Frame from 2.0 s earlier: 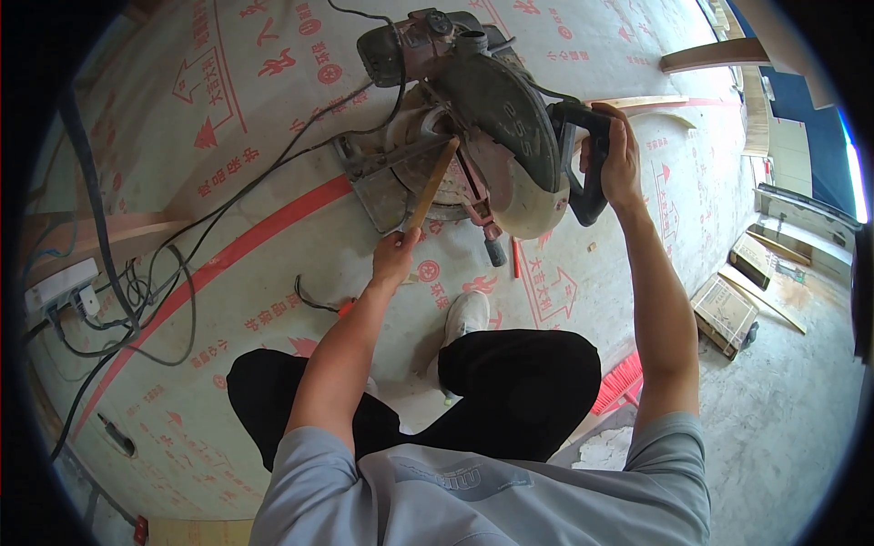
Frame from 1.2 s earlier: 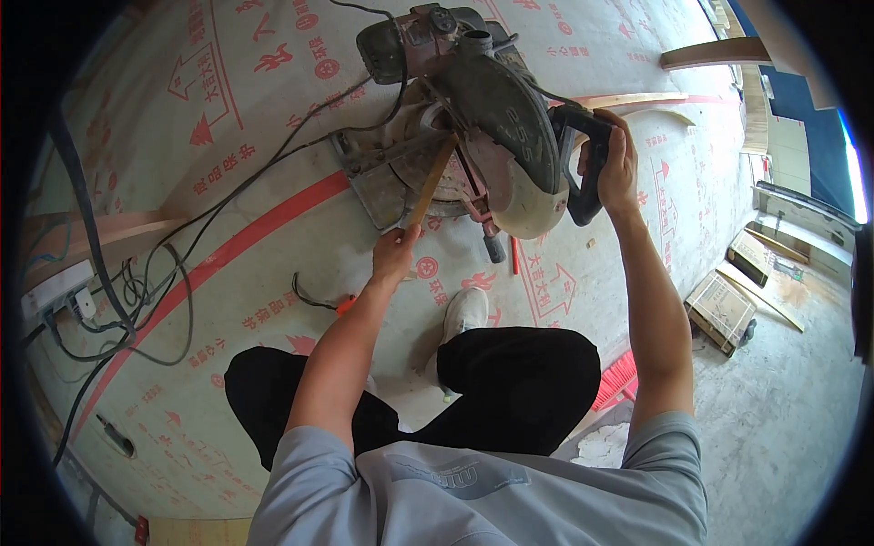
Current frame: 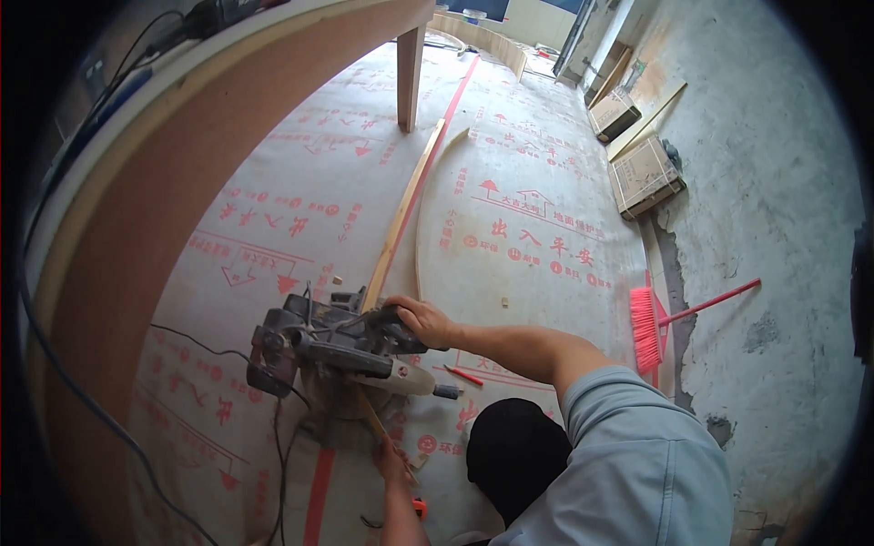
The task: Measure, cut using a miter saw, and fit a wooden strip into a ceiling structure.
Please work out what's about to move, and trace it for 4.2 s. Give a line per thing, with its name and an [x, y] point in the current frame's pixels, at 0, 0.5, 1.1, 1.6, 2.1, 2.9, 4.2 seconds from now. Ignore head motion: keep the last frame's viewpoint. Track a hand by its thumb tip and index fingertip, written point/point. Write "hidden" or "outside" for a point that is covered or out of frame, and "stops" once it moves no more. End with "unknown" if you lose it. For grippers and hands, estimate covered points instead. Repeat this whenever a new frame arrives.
short wooden strip: [378, 427] [379, 439] [381, 423] [374, 442] [360, 440] [376, 409] [374, 404]
miter saw: [341, 355] [331, 364] [329, 340] [330, 339] [326, 343] [331, 341] [346, 343]
left hand: [382, 435]/[392, 446] [380, 437]/[390, 445] [396, 436]/[404, 446] [410, 452]/[410, 448] [368, 417]/[383, 418] [395, 441]/[397, 450] [388, 437]/[397, 442]
right hand: [400, 311]/[388, 304] [357, 298]/[350, 297] [266, 256]/[292, 276] [268, 256]/[295, 275] [266, 264]/[294, 278] [287, 260]/[307, 269] [368, 271]/[357, 280]

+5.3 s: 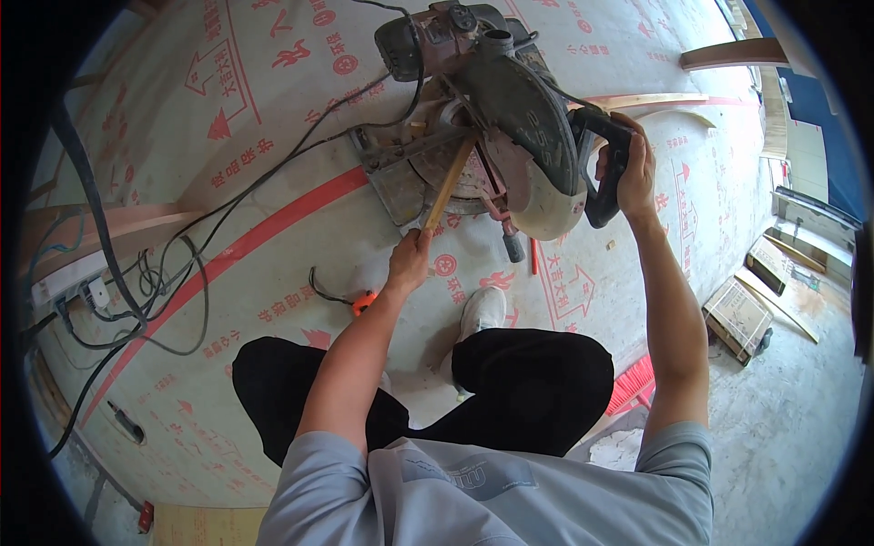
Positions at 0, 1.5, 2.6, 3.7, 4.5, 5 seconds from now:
short wooden strip: [445, 194] [445, 197] [417, 250] outside hidden outside
miter saw: [503, 120] [500, 122] [529, 127] stops
orange tape measure: [365, 303] [365, 303] hidden outside outside [601, 532]
red carpenter pencil: [534, 257] [534, 257] [534, 257] outside hidden hidden
left hand: [428, 229]/[424, 242] [428, 230]/[425, 240] [400, 301]/[389, 291] outside outside outside
right hand: [640, 132]/[611, 115] [635, 153]/[608, 131] [635, 135]/[628, 134] outside/[585, 532] outside [594, 532]/[590, 532]

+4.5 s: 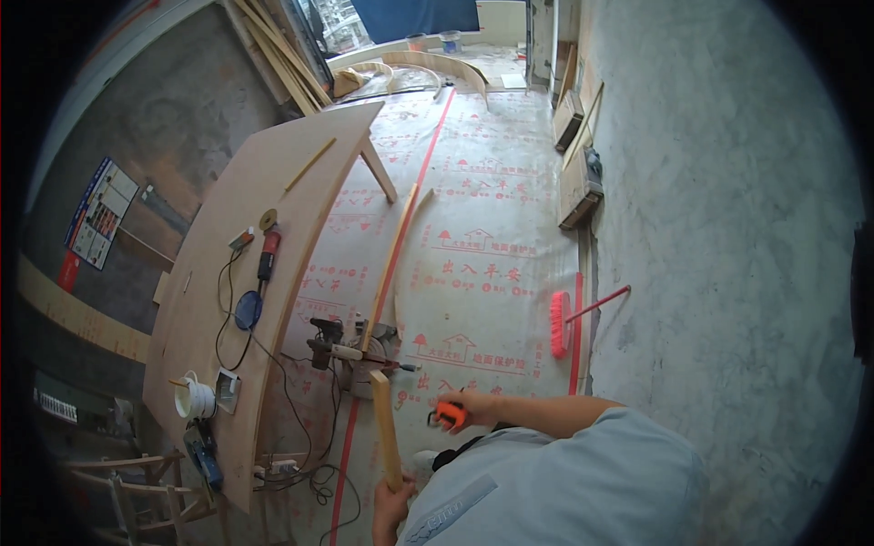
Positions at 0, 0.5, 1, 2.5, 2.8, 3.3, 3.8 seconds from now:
short wooden strip: [386, 434] [412, 491] outside outside outside outside [136, 541]
orange tape measure: [449, 415] [538, 409] hidden outside [120, 531] [134, 497] [135, 497]
left hand: [413, 486]/[408, 483] [440, 530]/[437, 530] outside outside outside outside outside
right hand: [436, 398]/[434, 414] [515, 413]/[522, 415] [502, 437]/[497, 436] outside [124, 539]/[118, 530] [130, 503]/[128, 493] [125, 493]/[121, 483]

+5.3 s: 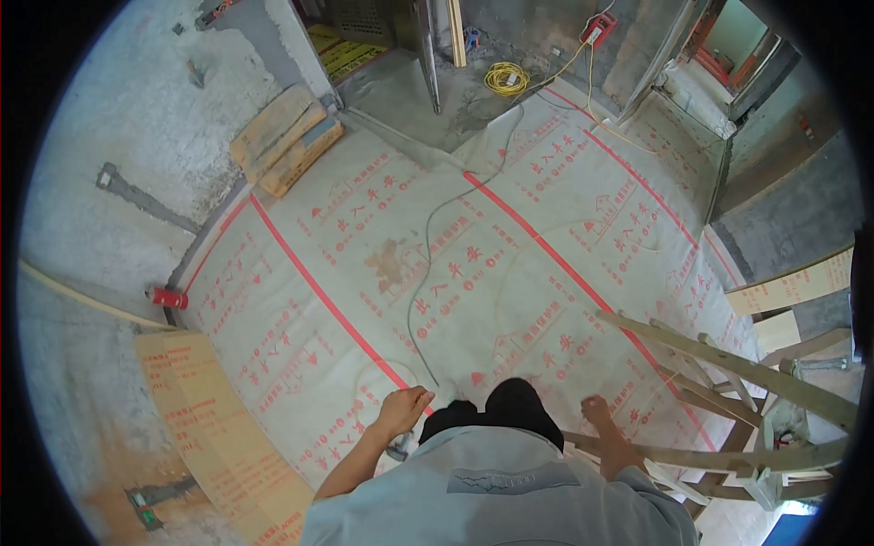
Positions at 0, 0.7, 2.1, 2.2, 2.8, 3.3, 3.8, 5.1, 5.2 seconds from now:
left hand: [431, 397]/[424, 401] [364, 277]/[361, 282] [411, 106]/[412, 107] [430, 106]/[431, 105] [522, 98]/[524, 99] [623, 87]/[622, 88] [648, 84]/[647, 85] [677, 69]/[675, 70] [678, 69]/[676, 70]
right hand: [580, 401]/[581, 399] [538, 183]/[537, 188] [531, 212]/[527, 217] [563, 195]/[561, 200] [645, 163]/[643, 167] [667, 173]/[664, 173] [718, 160]/[716, 161] [728, 98]/[727, 99] [727, 100]/[726, 101]

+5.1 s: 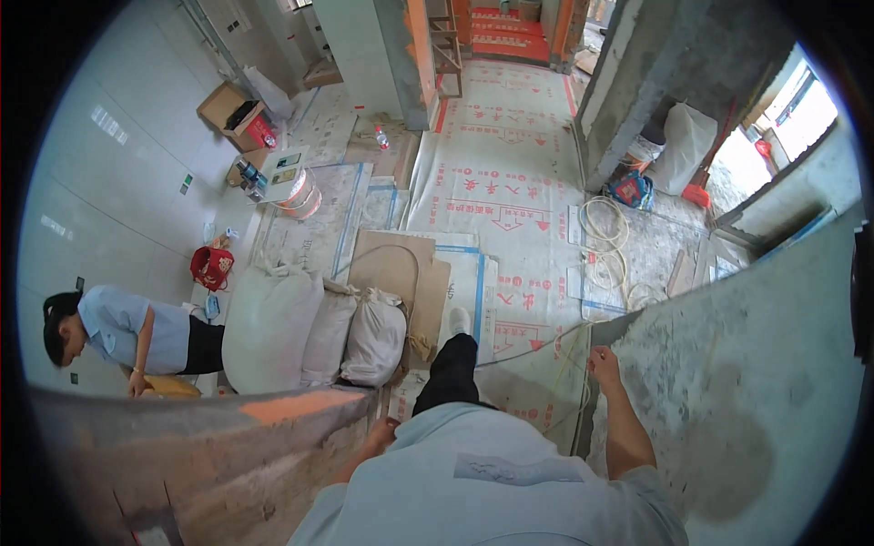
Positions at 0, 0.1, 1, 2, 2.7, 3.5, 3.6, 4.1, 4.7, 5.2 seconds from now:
left hand: [399, 427]/[398, 425] [408, 395]/[407, 394] [454, 160]/[453, 162] [489, 67]/[489, 69] [506, 49]/[506, 50] [544, 44]/[543, 47] [548, 45]/[547, 47] [544, 42]/[536, 44] [542, 49]/[539, 50] [558, 59]/[556, 61]
right hand: [592, 351]/[589, 352] [590, 341]/[588, 343] [600, 212]/[599, 218] [571, 145]/[571, 148] [583, 87]/[581, 90] [538, 78]/[536, 80] [525, 81]/[524, 84] [536, 86]/[534, 89] [512, 71]/[510, 74] [467, 82]/[467, 84]

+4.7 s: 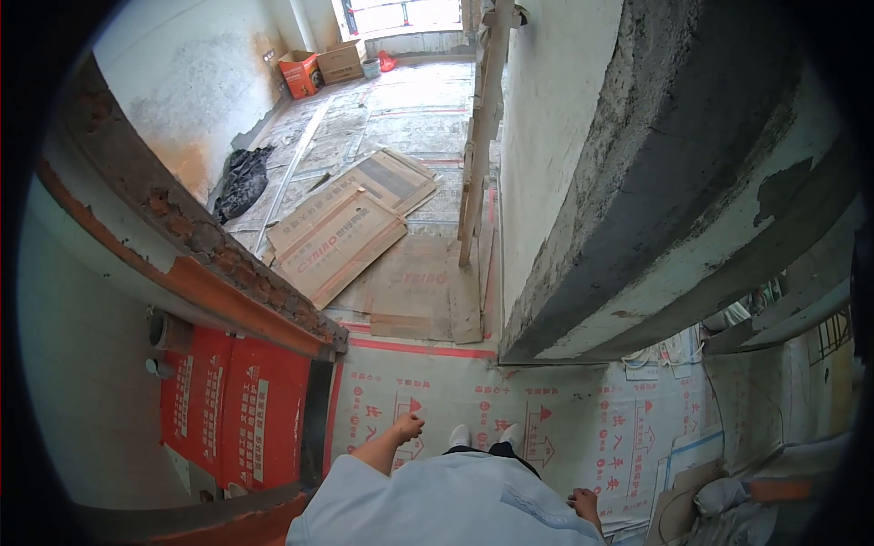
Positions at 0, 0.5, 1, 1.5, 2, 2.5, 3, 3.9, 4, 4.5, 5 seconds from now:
left hand: [424, 422]/[422, 426] [472, 401]/[468, 403] [585, 400]/[579, 401] [640, 375]/[639, 371] [734, 353]/[729, 352] [755, 370]/[749, 370] [793, 358]/[791, 357] unknown
right hand: [573, 489]/[573, 489] [576, 536]/[577, 534] [630, 509]/[627, 510] [669, 502]/[665, 504] [686, 486]/[681, 487] [766, 460]/[762, 462] [784, 435]/[777, 435] [809, 433]/[808, 434] [810, 434]/[808, 435] [812, 432]/[811, 433] [826, 419]/[825, 419]

